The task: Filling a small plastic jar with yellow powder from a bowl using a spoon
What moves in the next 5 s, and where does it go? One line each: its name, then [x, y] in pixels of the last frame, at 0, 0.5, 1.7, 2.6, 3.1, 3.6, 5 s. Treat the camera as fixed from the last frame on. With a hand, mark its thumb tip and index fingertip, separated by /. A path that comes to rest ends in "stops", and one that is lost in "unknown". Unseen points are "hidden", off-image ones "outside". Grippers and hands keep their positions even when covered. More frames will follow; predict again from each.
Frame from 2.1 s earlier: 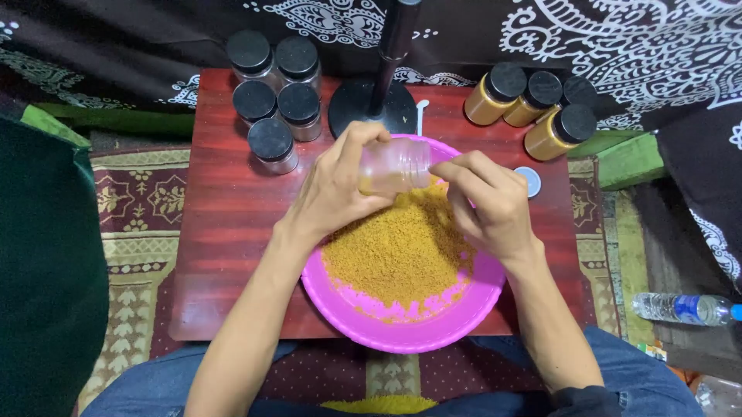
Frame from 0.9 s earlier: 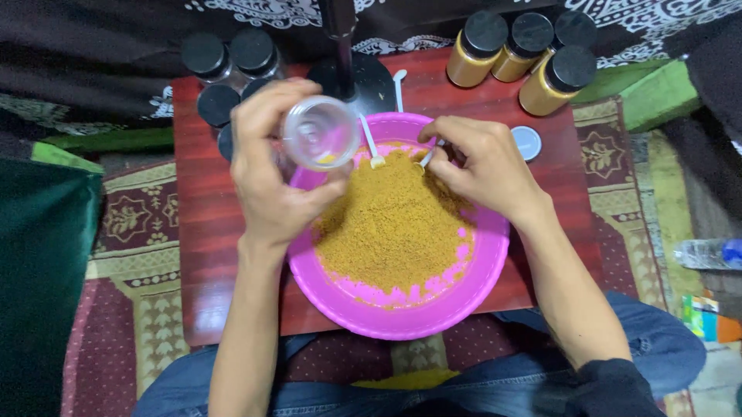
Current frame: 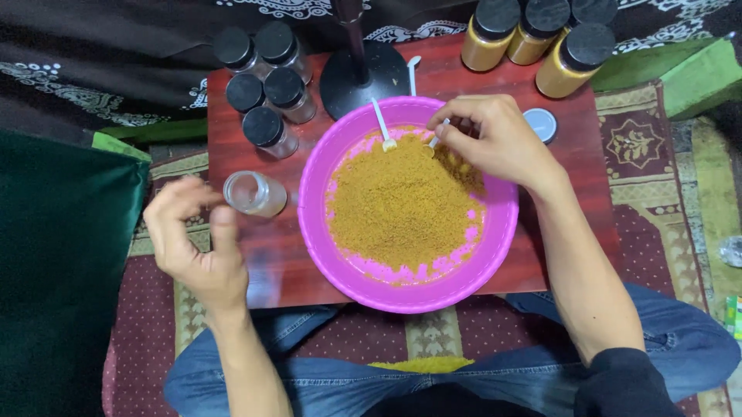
small white plastic spoon: [438, 136] [435, 134] [417, 131] [415, 130] [414, 126] [414, 124] [408, 126]
small white plastic spoon: [383, 124] [384, 125] [390, 125] [394, 130] [394, 129] [393, 127] [400, 141]
left hand: [233, 207]/[221, 198] [382, 122]/[372, 103] [395, 124]/[397, 121] [394, 129]/[401, 124] [396, 128]/[401, 123] [396, 126]/[400, 121] [408, 139]/[406, 137]
right hand: [440, 129]/[431, 129] [433, 129]/[426, 136] [418, 120]/[411, 128] [414, 118]/[408, 126] [409, 118]/[405, 125] [411, 117]/[405, 126] [417, 118]/[409, 117]

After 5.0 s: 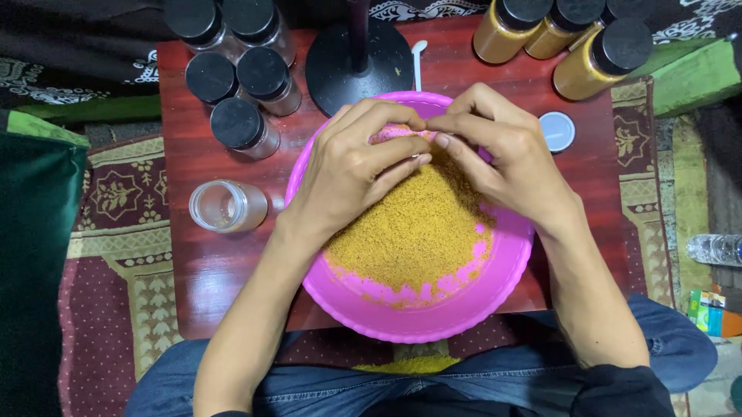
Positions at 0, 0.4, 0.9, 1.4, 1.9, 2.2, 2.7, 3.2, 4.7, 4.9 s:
small white plastic spoon: [424, 137] [423, 134] [421, 136] [428, 135] [434, 134] [435, 130] [410, 144] [397, 150] [402, 150] [402, 145]
small white plastic spoon: [415, 155] [416, 146] [418, 135] [420, 124] [401, 112] [395, 119] [380, 131] [381, 131] [390, 133] [390, 130]
left hand: [425, 154]/[423, 151] [432, 158]/[426, 148] [420, 155]/[411, 145] [412, 144]/[401, 147] [390, 127]/[394, 113] [391, 126]/[396, 119] [375, 125]/[373, 122] [378, 126]/[376, 125] [392, 125]/[388, 121] [394, 125]/[388, 121]
right hand: [437, 128]/[427, 126] [435, 132]/[432, 125] [410, 148]/[418, 142] [405, 140]/[419, 142] [440, 134]/[448, 138] [450, 122]/[442, 124] [422, 149]/[422, 145] [403, 153]/[400, 148] [403, 154]/[407, 150] [407, 148]/[412, 146]

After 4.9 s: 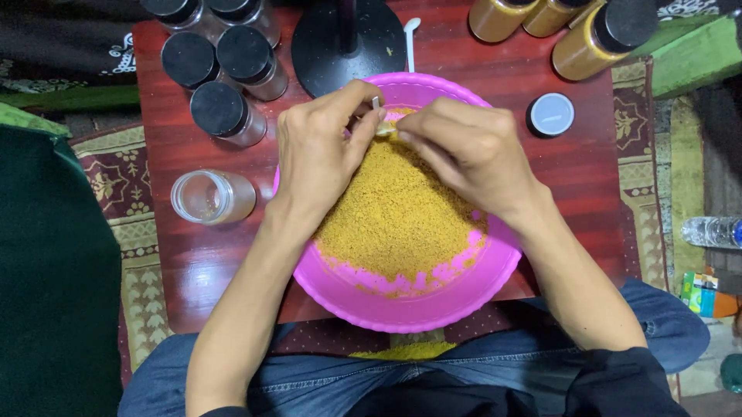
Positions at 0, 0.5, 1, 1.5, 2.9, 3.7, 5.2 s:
open clear plastic jar: [213, 197] [213, 197] [213, 197] [213, 197] [213, 197] [195, 196] [338, 142]
small white plastic spoon: [392, 131] [391, 112] [385, 151] [468, 129] [478, 170] [483, 162] [446, 140]
small white plastic spoon: [379, 115] [349, 103] [354, 133] [301, 165] [356, 103] [352, 97] [352, 97]
left hand: [383, 110]/[377, 105] [349, 108]/[349, 110] [364, 159]/[366, 153] [323, 186]/[322, 183] [364, 111]/[347, 52] [243, 217]/[150, 185] [366, 175]/[319, 96]
right hand: [397, 134]/[402, 132] [416, 110]/[410, 114] [422, 145]/[413, 155] [487, 148]/[507, 151] [490, 167]/[475, 161] [491, 147]/[481, 146] [463, 122]/[450, 118]

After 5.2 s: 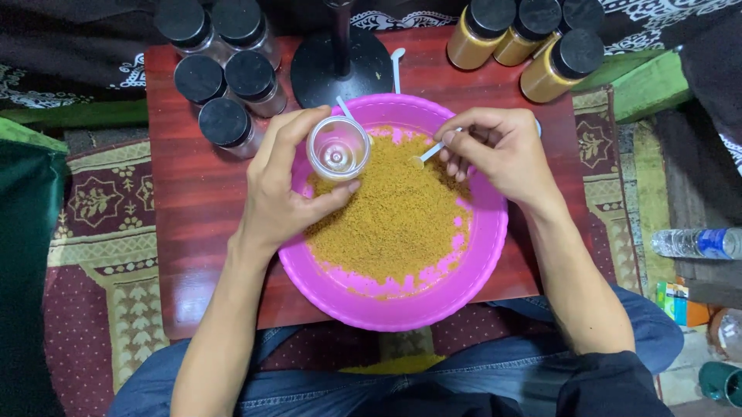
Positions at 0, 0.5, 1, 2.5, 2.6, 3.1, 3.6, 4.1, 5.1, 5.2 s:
open clear plastic jar: [337, 151] [351, 163] [352, 163] [348, 156] [348, 156] [348, 159] [349, 157] [352, 156] [344, 161] [344, 166]
small white plastic spoon: [432, 152] [441, 149] [388, 158] [441, 150] [445, 146] [439, 150] [438, 147] [437, 150] [372, 165] [381, 167]
left hand: [363, 179]/[324, 110] [365, 192]/[351, 125] [359, 188]/[352, 128] [360, 187]/[343, 120] [361, 187]/[342, 120] [360, 188]/[345, 122] [356, 187]/[345, 119] [358, 185]/[349, 119] [348, 196]/[342, 119] [360, 196]/[347, 122]
right hand: [447, 137]/[436, 133] [474, 121]/[461, 120] [405, 169]/[394, 160] [456, 144]/[442, 145] [467, 140]/[452, 142] [462, 144]/[442, 144] [470, 140]/[449, 135] [467, 139]/[450, 136] [407, 181]/[385, 172] [408, 175]/[391, 156]

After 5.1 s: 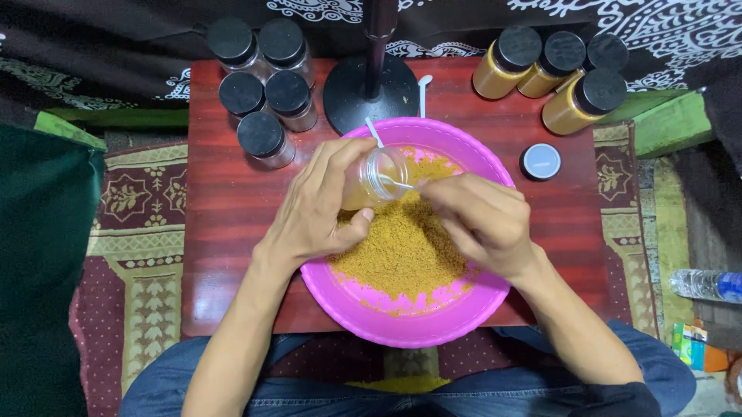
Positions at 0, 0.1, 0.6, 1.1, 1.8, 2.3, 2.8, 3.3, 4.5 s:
open clear plastic jar: [373, 178] [373, 183] [332, 155] [367, 169] [378, 180] [366, 174] [370, 181] [376, 181] [369, 179]
small white plastic spoon: [401, 184] [409, 186] [473, 144] [466, 180] [453, 174] [475, 145] [458, 176] [466, 165] [463, 184]
left hand: [374, 211]/[375, 140] [385, 212]/[380, 142] [365, 191]/[325, 118] [386, 199]/[356, 133] [382, 208]/[379, 144] [368, 204]/[361, 133] [383, 202]/[368, 146] [376, 209]/[376, 144] [375, 202]/[367, 144]
right hand: [433, 202]/[413, 191] [434, 196]/[419, 177] [511, 144]/[494, 138] [482, 172]/[467, 174] [487, 170]/[471, 161] [516, 147]/[498, 141] [475, 173]/[457, 171] [503, 159]/[489, 152] [489, 171]/[468, 173]

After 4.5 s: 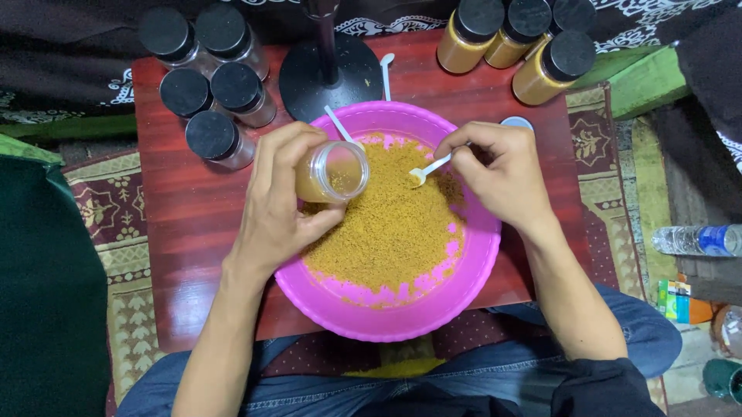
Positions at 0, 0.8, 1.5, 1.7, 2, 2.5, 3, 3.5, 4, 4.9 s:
open clear plastic jar: [332, 173] [340, 175] [329, 172] [328, 173] [335, 176] [343, 176] [336, 181] stops
small white plastic spoon: [432, 168] [423, 158] [441, 157] [423, 173] [433, 167] [413, 157] [433, 137] [404, 174] [428, 165] [433, 169]
left hand: [342, 196]/[323, 135] [344, 202]/[334, 138] [333, 204]/[314, 125] [338, 198]/[312, 136] [345, 197]/[329, 141] [345, 203]/[337, 142] [333, 207]/[332, 136] [359, 198]/[334, 147] [355, 201]/[339, 146] [354, 198]/[338, 141]
right hand: [459, 152]/[436, 156] [463, 147]/[446, 143] [471, 136]/[450, 145] [441, 164]/[422, 169] [458, 152]/[436, 158] [451, 154]/[432, 146] [476, 131]/[458, 130] [424, 164]/[403, 167] [463, 148]/[444, 148] [459, 148]/[439, 159]

